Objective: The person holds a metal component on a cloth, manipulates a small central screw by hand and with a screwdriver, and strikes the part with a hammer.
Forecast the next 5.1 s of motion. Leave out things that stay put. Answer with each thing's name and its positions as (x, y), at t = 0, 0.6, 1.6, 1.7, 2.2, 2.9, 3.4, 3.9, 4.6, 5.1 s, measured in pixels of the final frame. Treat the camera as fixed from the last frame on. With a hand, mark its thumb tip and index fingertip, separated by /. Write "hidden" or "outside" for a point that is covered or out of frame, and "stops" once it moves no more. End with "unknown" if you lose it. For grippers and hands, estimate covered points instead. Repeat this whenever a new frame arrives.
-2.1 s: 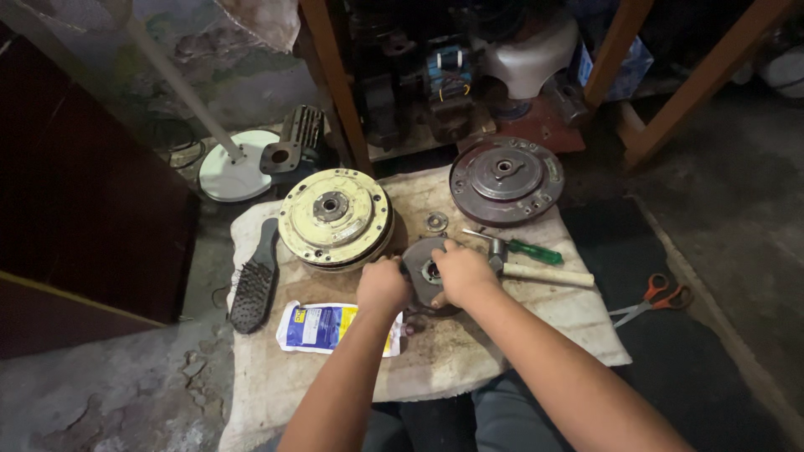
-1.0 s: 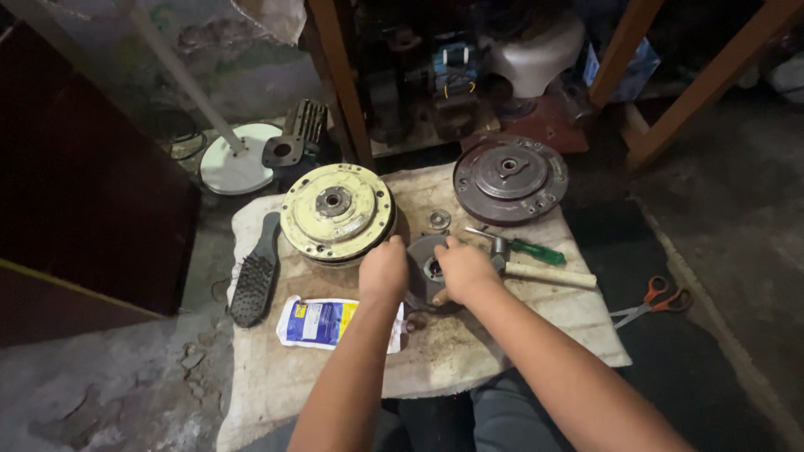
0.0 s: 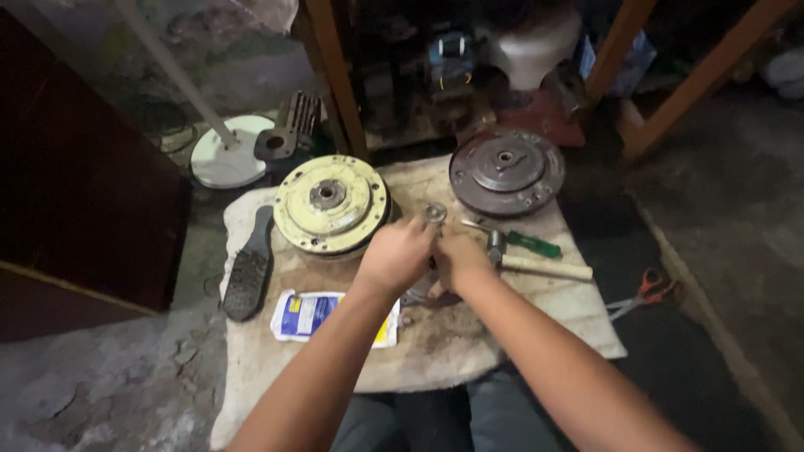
left hand: (420, 250)/(427, 237) (405, 262)/(391, 252) (417, 287)/(401, 241) (413, 274)/(404, 241) (405, 269)/(402, 252) (407, 263)/(403, 251) (405, 265)/(407, 260) (410, 279)/(404, 264) stops
right hand: (441, 295)/(440, 249) (438, 296)/(430, 235) (439, 298)/(426, 251) (441, 289)/(434, 245) (437, 299)/(430, 247) (434, 298)/(413, 269) (431, 290)/(406, 264) (432, 296)/(434, 234) (432, 298)/(428, 240) (429, 287)/(419, 252)

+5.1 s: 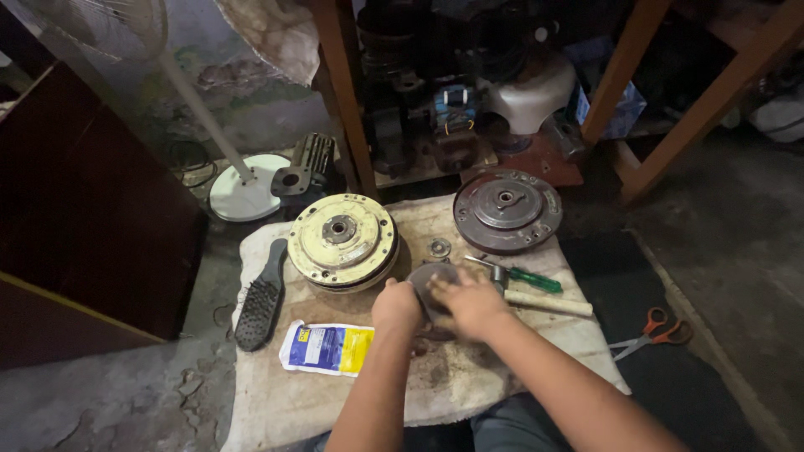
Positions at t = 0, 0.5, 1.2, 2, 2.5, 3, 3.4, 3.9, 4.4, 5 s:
left hand: (417, 314)/(411, 300) (413, 298)/(411, 295) (419, 324)/(407, 303) (416, 287)/(412, 297) (411, 288)/(411, 293) (409, 284)/(407, 296) (413, 302)/(411, 304) (417, 321)/(409, 308) (409, 290)/(408, 302) (408, 293)/(408, 297)
right hand: (438, 322)/(429, 288) (427, 311)/(424, 283) (430, 311)/(425, 278) (433, 315)/(431, 281) (435, 320)/(432, 287) (438, 299)/(429, 271) (434, 303)/(422, 288) (437, 295)/(429, 287) (427, 286)/(427, 280) (430, 304)/(429, 298)

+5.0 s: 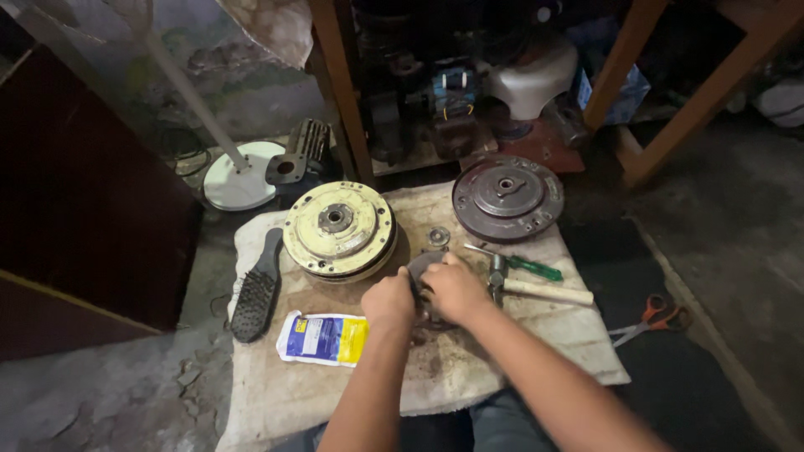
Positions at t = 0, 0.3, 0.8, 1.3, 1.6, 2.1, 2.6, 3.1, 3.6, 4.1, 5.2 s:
left hand: (404, 280)/(403, 284) (406, 275)/(402, 285) (409, 288)/(407, 285) (407, 284)/(408, 286) (412, 300)/(408, 291) (413, 295)/(408, 287) (414, 299)/(407, 288) (409, 284)/(406, 282) (415, 299)/(408, 286) (410, 278)/(407, 278) (414, 295)/(410, 288)
right hand: (426, 291)/(425, 285) (441, 302)/(441, 291) (456, 305)/(458, 295) (452, 293)/(458, 285) (452, 295)/(455, 286) (451, 297)/(453, 289) (453, 292)/(459, 288) (452, 310)/(454, 304) (461, 288)/(461, 283) (453, 311)/(450, 303) (480, 316)/(463, 295)

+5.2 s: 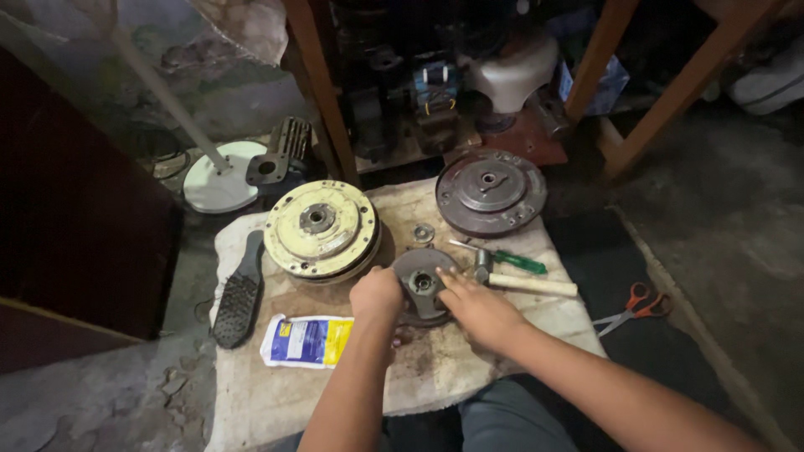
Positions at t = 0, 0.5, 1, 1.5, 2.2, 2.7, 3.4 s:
left hand: (399, 296)/(395, 290) (399, 295)/(394, 288) (392, 272)/(390, 288) (392, 289)/(390, 289) (397, 281)/(395, 290) (401, 293)/(394, 289) (393, 291)/(391, 291)
right hand: (465, 316)/(447, 295) (447, 290)/(443, 287) (446, 318)/(438, 303) (409, 290)/(425, 249) (443, 339)/(444, 286) (448, 340)/(447, 285) (444, 301)/(451, 258)

